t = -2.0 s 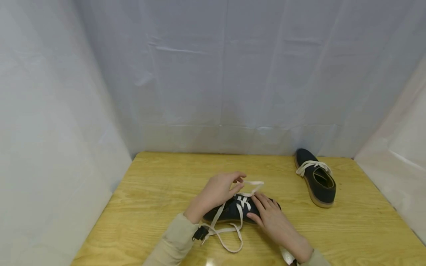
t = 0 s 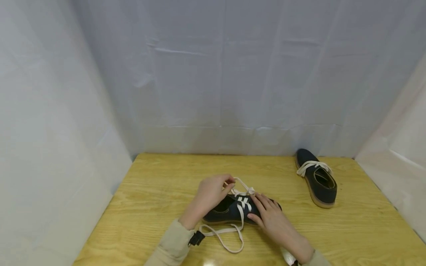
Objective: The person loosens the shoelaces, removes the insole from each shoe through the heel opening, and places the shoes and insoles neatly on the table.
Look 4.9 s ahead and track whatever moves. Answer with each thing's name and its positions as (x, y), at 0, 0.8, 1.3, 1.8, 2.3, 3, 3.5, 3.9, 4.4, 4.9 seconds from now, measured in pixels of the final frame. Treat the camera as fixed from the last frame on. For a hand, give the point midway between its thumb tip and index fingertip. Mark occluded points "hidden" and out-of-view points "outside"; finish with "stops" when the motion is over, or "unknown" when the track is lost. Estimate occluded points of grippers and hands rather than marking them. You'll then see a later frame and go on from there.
black insole: hidden hidden hidden hidden hidden (221, 201) (215, 198) (213, 200) (213, 201) (210, 200)
left hand: (229, 183) (218, 203) (217, 205) (219, 199) (218, 203) (213, 189) (197, 184) (198, 191) (204, 194) (200, 191)

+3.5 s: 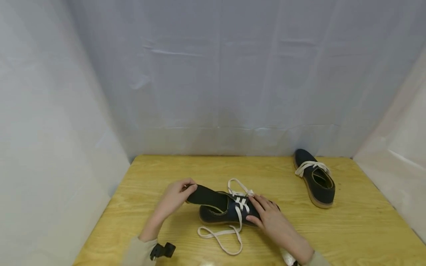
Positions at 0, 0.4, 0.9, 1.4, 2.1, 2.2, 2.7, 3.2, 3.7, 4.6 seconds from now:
black insole: (213, 199) (210, 201) (211, 203) (208, 202) (206, 201) (205, 201) (188, 206) (187, 192) (176, 185) (175, 184)
left hand: (195, 186) (195, 193) (202, 195) (198, 193) (196, 191) (194, 191) (176, 199) (176, 190) (165, 182) (170, 194)

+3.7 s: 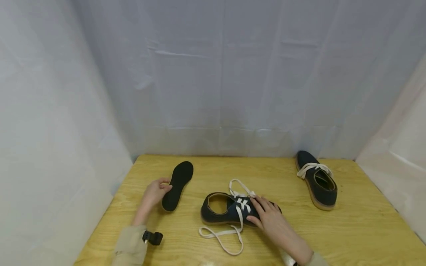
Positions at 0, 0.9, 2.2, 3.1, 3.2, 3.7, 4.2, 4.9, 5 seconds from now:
left hand: (167, 182) (172, 193) (207, 180) (233, 195) stops
right hand: (242, 205) (242, 205) (236, 209) (219, 241) (220, 242) (230, 235) (249, 211) (245, 216) (245, 215)

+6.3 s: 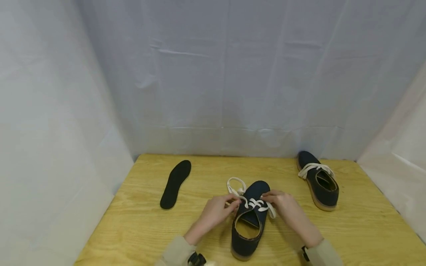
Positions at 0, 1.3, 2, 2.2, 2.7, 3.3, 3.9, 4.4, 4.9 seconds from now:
navy shoe with white laces: (250, 219) (250, 219) (250, 219) (251, 219) (251, 218) (253, 216) (259, 211) (263, 208) (268, 205)
left hand: (235, 198) (223, 193) (231, 207) (230, 216) (235, 223) (239, 221) (246, 216) (252, 212) (258, 208)
right hand: (258, 197) (267, 198) (260, 206) (258, 214) (250, 224) (251, 222) (257, 220) (261, 216) (267, 212)

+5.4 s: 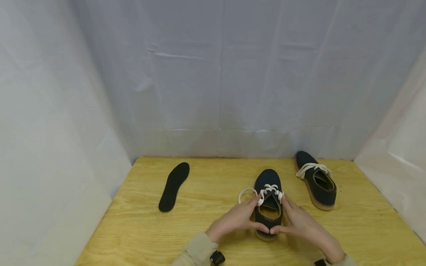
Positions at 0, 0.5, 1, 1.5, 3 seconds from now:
navy shoe with white laces: (268, 203) (271, 201) (273, 199) (276, 195) (283, 182)
right hand: (268, 209) (270, 207) (273, 204) (276, 200) (286, 185)

